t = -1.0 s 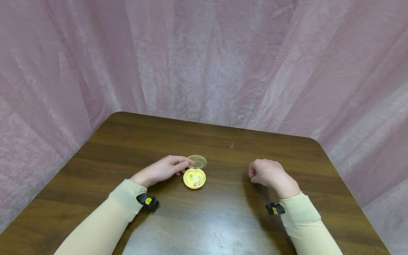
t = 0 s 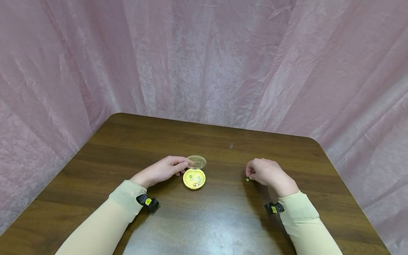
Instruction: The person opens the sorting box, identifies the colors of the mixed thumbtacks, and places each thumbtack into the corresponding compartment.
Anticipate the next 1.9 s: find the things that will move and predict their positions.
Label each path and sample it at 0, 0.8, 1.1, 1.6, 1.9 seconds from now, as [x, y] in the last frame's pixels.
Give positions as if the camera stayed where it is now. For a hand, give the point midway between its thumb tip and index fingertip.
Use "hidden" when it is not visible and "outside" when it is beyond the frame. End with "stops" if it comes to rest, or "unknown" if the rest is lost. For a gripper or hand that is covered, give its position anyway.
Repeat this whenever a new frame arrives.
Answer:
green thumbtack: [247, 179] hidden hidden [230, 157] [233, 151]
right hand: [249, 177] [249, 176] [238, 170] [228, 159] [231, 155]

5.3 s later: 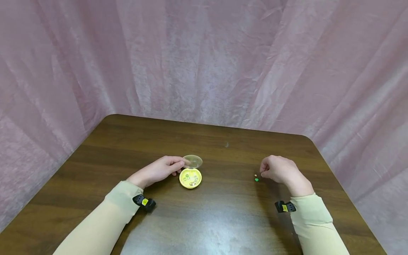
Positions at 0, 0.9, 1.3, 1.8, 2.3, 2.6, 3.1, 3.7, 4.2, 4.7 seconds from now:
green thumbtack: [256, 179] [255, 179] [250, 179] [243, 179] [242, 183] [242, 185] [240, 185] [236, 185] [236, 187] hidden
right hand: [261, 175] [257, 179] [251, 179] [244, 178] [242, 182] [242, 183] [239, 179] [239, 184] [237, 187] [237, 183]

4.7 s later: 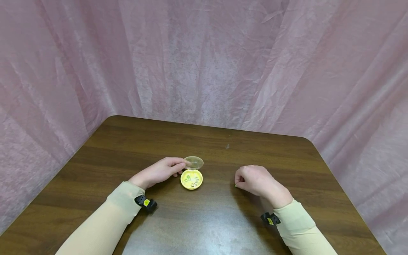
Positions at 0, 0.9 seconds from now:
right hand: [237, 184] [216, 153]

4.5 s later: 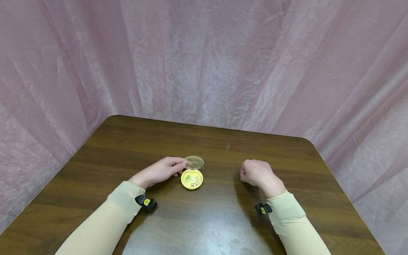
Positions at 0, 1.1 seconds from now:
right hand: [248, 175] [219, 172]

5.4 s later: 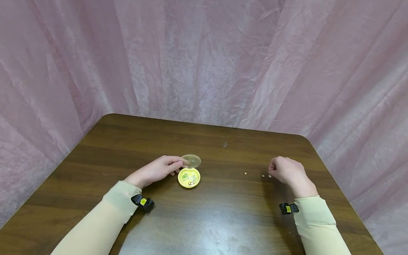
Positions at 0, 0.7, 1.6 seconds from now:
light blue thumbtack: [270, 176] [269, 175] [235, 161]
right hand: [270, 173] [271, 174] [239, 163]

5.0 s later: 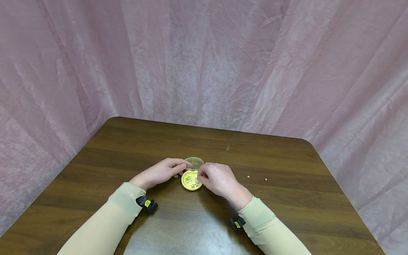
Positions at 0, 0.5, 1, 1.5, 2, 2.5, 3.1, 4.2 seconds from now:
black thumbtack: [248, 176] [248, 176] [248, 176] [248, 176] [248, 176] hidden hidden [223, 161]

